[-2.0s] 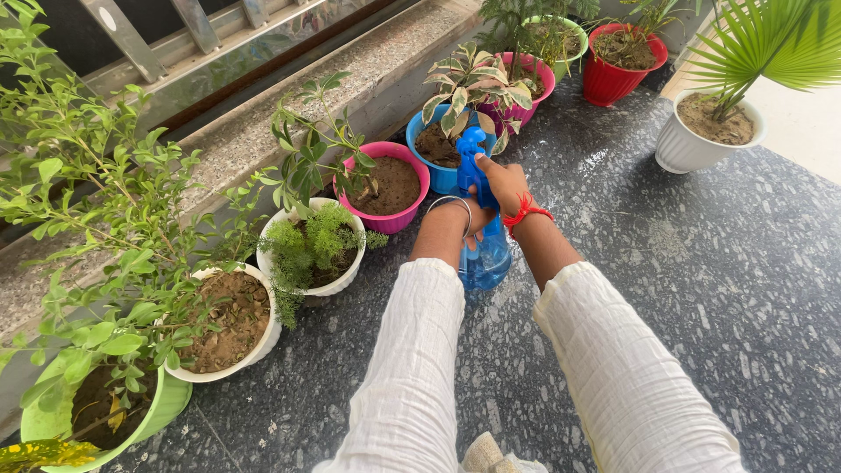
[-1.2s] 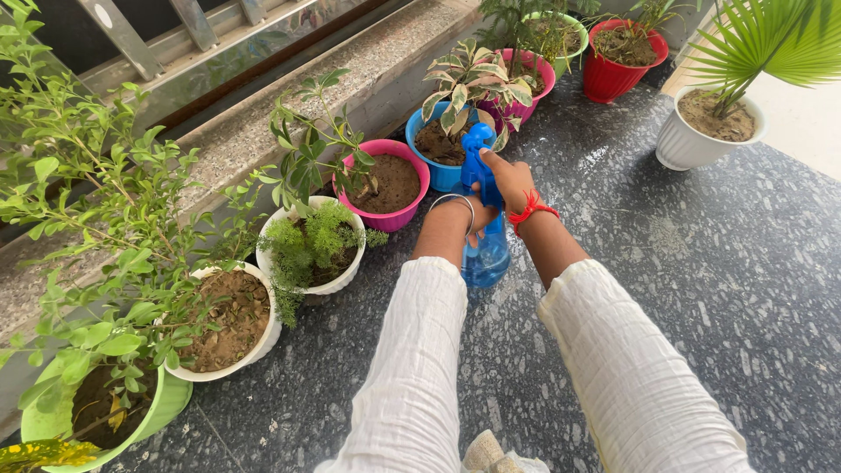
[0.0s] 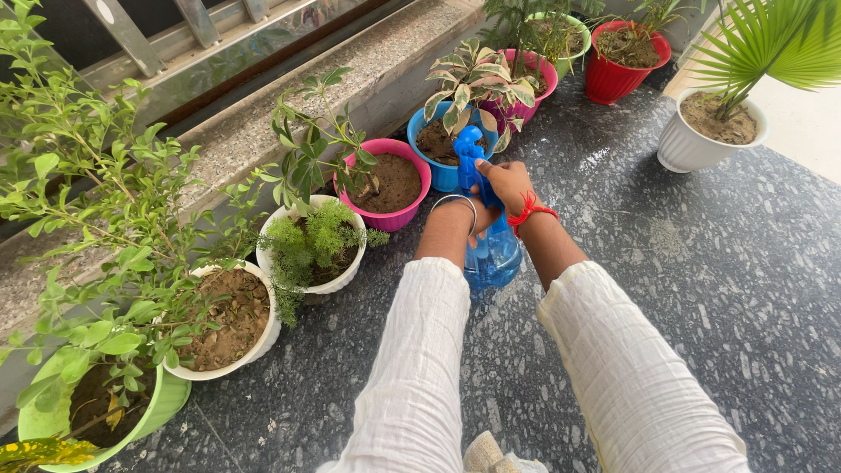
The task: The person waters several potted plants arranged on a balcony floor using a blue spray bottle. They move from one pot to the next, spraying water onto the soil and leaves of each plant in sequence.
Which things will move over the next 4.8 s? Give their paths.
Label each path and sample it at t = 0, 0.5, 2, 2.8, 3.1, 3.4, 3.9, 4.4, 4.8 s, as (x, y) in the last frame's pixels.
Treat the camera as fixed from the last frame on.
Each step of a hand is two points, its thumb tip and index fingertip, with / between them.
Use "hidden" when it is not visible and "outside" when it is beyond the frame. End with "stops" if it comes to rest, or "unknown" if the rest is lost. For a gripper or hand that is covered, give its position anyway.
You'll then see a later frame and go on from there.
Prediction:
left hand: (499, 214)/(484, 230) (496, 215)/(479, 232) (492, 217)/(476, 235) (494, 220)/(474, 228) (494, 217)/(476, 216) (496, 219)/(478, 219) (496, 216)/(479, 231) (487, 223)/(471, 238) (481, 217)/(470, 241)
right hand: (479, 161)/(479, 179) (476, 160)/(478, 178) (478, 162)/(481, 180) (477, 166)/(474, 183) (476, 167)/(474, 183) (479, 160)/(478, 183) (476, 166)/(475, 181) (474, 165)/(471, 180) (466, 173)/(465, 188)

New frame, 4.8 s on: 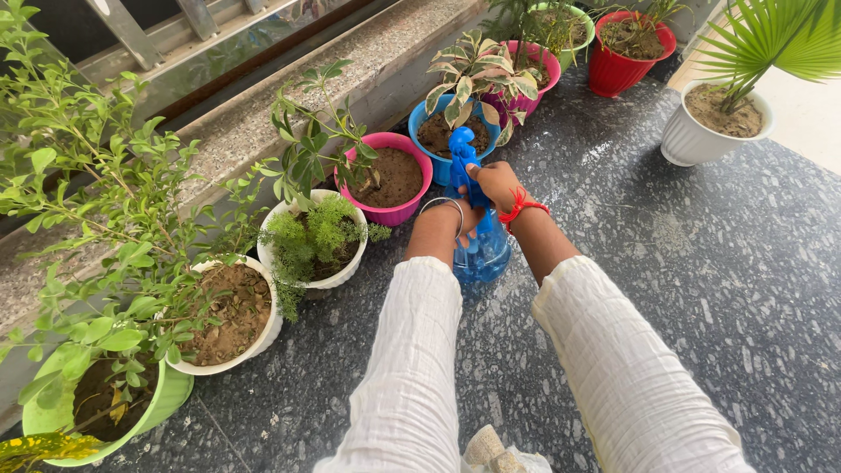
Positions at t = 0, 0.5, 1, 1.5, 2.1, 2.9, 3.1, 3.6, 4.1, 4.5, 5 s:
left hand: (482, 210)/(471, 234) (484, 221)/(471, 218) (489, 218)/(475, 223) (492, 215)/(473, 213) (497, 215)/(476, 215) (493, 214)/(474, 222) (494, 211)/(478, 223) (488, 211)/(477, 226) (487, 217)/(479, 231) (487, 216)/(482, 222) (486, 217)/(479, 232)
right hand: (467, 166)/(466, 181) (463, 171)/(465, 186) (467, 176)/(477, 183) (465, 169)/(472, 184) (465, 169)/(473, 188) (472, 155)/(478, 179) (475, 154)/(474, 173) (472, 159)/(472, 172) (487, 150)/(481, 168) (480, 161)/(477, 172) (487, 151)/(481, 169)

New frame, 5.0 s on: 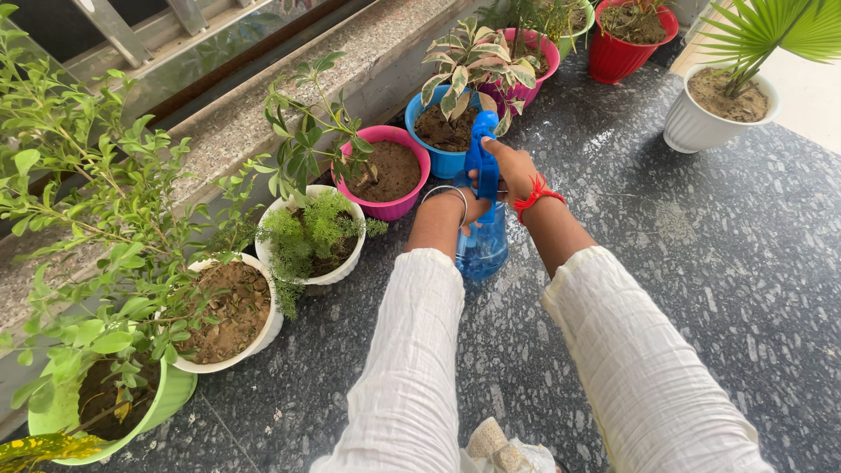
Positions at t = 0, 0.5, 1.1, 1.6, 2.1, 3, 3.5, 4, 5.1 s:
blue spray bottle: (482, 213) (482, 207) (478, 211) (476, 215) (478, 211) (478, 212) (477, 214) (477, 209) (463, 215)
left hand: (486, 207)/(478, 223) (486, 207)/(479, 221) (487, 206)/(467, 192) (483, 212)/(475, 203) (484, 206)/(475, 202) (483, 206)/(475, 214) (480, 210)/(472, 224) (484, 208)/(469, 226) (417, 221)/(401, 210)
right hand: (485, 140)/(480, 158) (475, 150)/(474, 163) (474, 154)/(474, 165) (469, 148)/(467, 169) (466, 156)/(466, 169) (466, 153)/(467, 167) (470, 143)/(470, 165) (464, 152)/(464, 167) (462, 149)/(467, 179)

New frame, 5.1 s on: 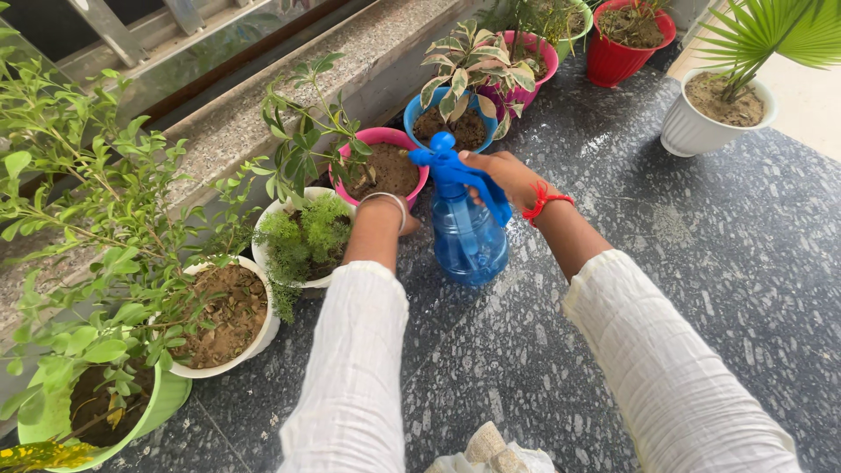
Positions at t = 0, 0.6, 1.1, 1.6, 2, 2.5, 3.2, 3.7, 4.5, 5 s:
blue spray bottle: (464, 219) (439, 232) (438, 236) (439, 232) (446, 233) (449, 227) (455, 223) (454, 226) (472, 220) (489, 203)
left hand: (417, 225)/(401, 214) (357, 242)/(345, 225) (356, 246)/(346, 235) (362, 242)/(351, 231) (371, 239)/(362, 228) (384, 235)/(377, 225) (392, 223)/(386, 211) (395, 227)/(389, 211) (409, 219)/(401, 204) (433, 221)/(417, 219)
right hand: (462, 154)/(468, 183) (423, 172)/(432, 199) (421, 189)/(429, 206) (422, 182)/(428, 203) (425, 182)/(433, 202) (428, 183)/(432, 198) (436, 179)/(440, 195) (438, 178)/(441, 195) (458, 176)/(460, 191) (488, 137)/(486, 163)

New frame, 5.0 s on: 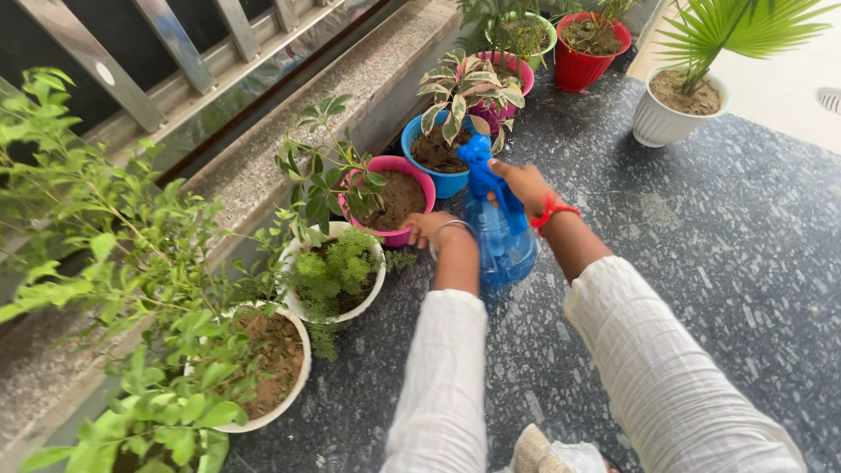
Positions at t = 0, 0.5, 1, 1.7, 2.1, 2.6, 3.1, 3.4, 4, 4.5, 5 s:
blue spray bottle: (498, 219) (533, 201) (578, 144) (580, 138) (597, 121) (619, 81) (580, 96) (569, 108) (565, 101) (578, 106) (583, 96)
left hand: (446, 243)/(430, 243) (491, 230)/(481, 223) (488, 184)/(477, 182) (588, 65)/(576, 64) (573, 63)/(560, 71) (615, 22)/(610, 42) (581, 42)/(586, 77) (565, 51)/(555, 86) (557, 38)/(546, 77) (569, 45)/(563, 72) (570, 35)/(565, 72)
right hand: (490, 160)/(488, 183) (533, 121)/(531, 143) (580, 80)/(570, 104) (576, 85)/(564, 109) (611, 72)/(595, 100) (630, 30)/(625, 57) (597, 31)/(586, 53) (576, 44)/(564, 67) (569, 37)/(556, 53) (570, 58)/(564, 70) (580, 33)/(568, 56)

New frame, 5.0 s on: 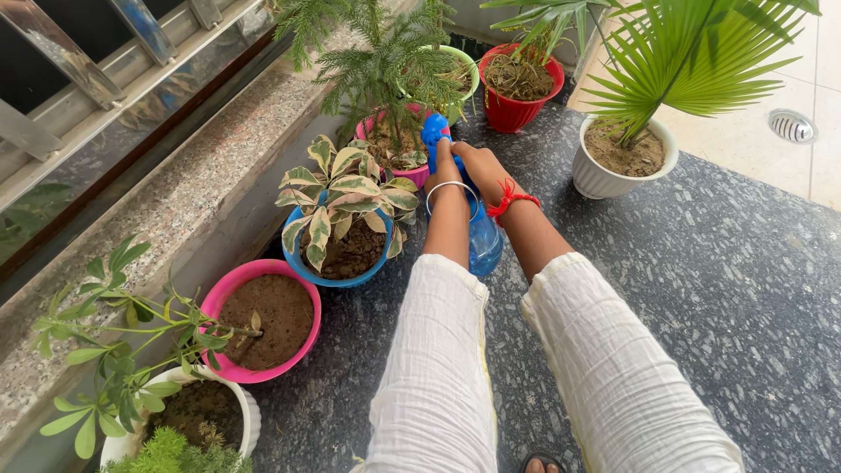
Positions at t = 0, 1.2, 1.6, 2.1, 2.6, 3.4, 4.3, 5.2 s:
left hand: (447, 140)/(454, 171) (452, 142)/(454, 171) (441, 140)/(448, 179) (448, 143)/(449, 175) (444, 139)/(449, 175) (438, 139)/(440, 179) stops

